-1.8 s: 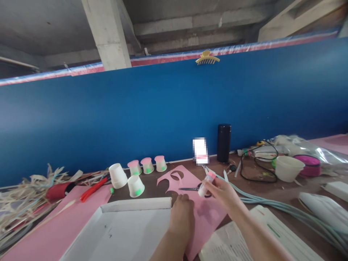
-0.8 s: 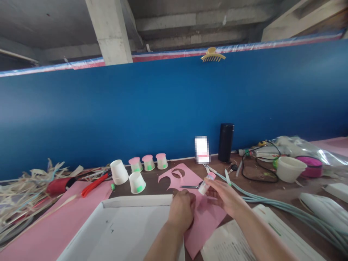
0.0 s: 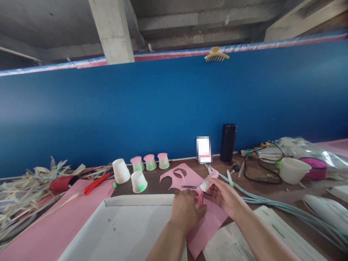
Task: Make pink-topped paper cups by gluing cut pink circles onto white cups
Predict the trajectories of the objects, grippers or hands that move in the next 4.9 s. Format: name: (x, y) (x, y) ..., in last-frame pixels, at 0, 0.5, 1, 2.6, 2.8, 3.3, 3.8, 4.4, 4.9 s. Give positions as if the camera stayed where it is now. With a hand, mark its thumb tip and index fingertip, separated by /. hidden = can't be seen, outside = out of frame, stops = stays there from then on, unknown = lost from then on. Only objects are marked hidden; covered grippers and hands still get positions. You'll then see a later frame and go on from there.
small glue bottle with pink end: (209, 181) (208, 184) (202, 191) (203, 195) (203, 192) (206, 186) (200, 193) (199, 192) (201, 190)
pink paper circle: (200, 199) (199, 202) (200, 205) stops
left hand: (205, 206)/(198, 197) (193, 196)/(192, 202) stops
right hand: (208, 178)/(208, 180) (204, 183)/(206, 187) (202, 193)/(203, 194) (203, 197)/(204, 198) (202, 194)/(203, 195) (204, 189)/(205, 190) (201, 195)/(202, 197) (200, 195)/(202, 197) (201, 193)/(202, 194)

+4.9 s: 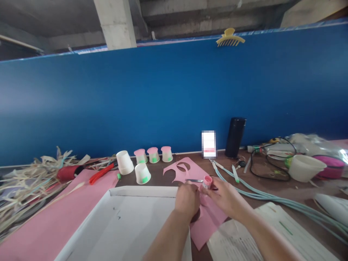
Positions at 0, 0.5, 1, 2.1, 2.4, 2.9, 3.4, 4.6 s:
small glue bottle with pink end: (206, 184) (205, 186) (205, 188) (242, 174) (237, 178) (234, 181) (234, 181) (239, 182)
pink paper circle: (204, 199) (204, 201) (204, 201) (203, 195) (203, 194) (204, 195) (204, 195) (208, 173)
left hand: (197, 189)/(197, 195) (197, 190)/(196, 196) (197, 190)/(197, 195) (198, 192)/(199, 201) (198, 192)/(200, 199) (198, 192)/(198, 201) (198, 192)/(199, 200) (190, 177)/(189, 174)

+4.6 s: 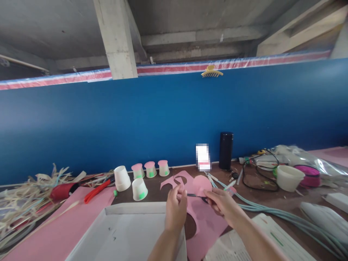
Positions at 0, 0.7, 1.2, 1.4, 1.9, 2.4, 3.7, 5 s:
left hand: (185, 190)/(185, 187) (190, 193)/(191, 197) (190, 193)/(191, 196) (191, 193)/(191, 197) (191, 193)/(191, 198) (193, 195)/(192, 197) (194, 195)/(193, 199) (194, 196)/(190, 200)

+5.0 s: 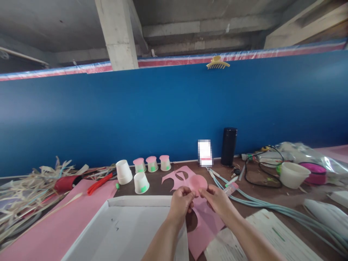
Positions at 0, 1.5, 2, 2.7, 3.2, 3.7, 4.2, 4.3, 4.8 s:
left hand: (195, 190)/(192, 195) (195, 190)/(195, 195) (195, 189)/(195, 195) (194, 189)/(195, 195) (194, 191)/(195, 201) (195, 192)/(198, 198) stops

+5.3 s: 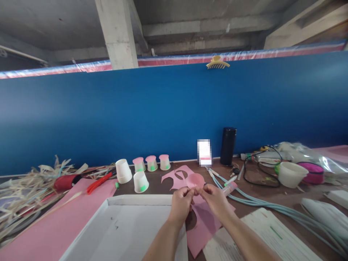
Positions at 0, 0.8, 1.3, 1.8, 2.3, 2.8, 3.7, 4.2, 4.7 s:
right hand: (197, 187)/(203, 197) (197, 186)/(198, 192) (197, 186)/(200, 192) (196, 187)/(199, 191) (196, 186)/(198, 190) (196, 186)/(196, 188) (195, 188)/(200, 194) (196, 187)/(203, 196) (196, 186)/(198, 192)

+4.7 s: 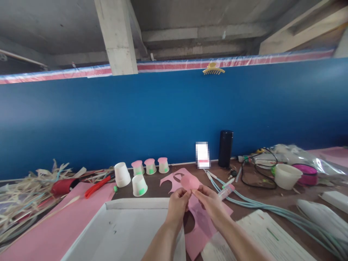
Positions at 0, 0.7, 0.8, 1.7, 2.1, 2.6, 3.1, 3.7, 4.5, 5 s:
pink paper circle: (190, 183) (190, 188) (188, 189) (169, 184) (173, 183) (170, 182) stops
black-handled scissors: hidden (201, 192) (201, 192) (201, 192) (198, 192) (199, 198) (190, 192) (180, 199) stops
left hand: (191, 189)/(188, 198) (196, 190)/(196, 184) (191, 187)/(193, 187) (174, 182)/(172, 184) (175, 183)/(175, 184) (173, 181)/(172, 184) (173, 180)/(172, 183) (172, 181)/(176, 190) stops
right hand: (194, 188)/(196, 195) (199, 190)/(197, 187) (197, 190)/(195, 188) (215, 181)/(212, 178) (206, 196)/(199, 190) (205, 204)/(203, 202) (196, 195)/(190, 189) (180, 204)/(177, 198) (179, 208)/(175, 200) (179, 209)/(175, 201)

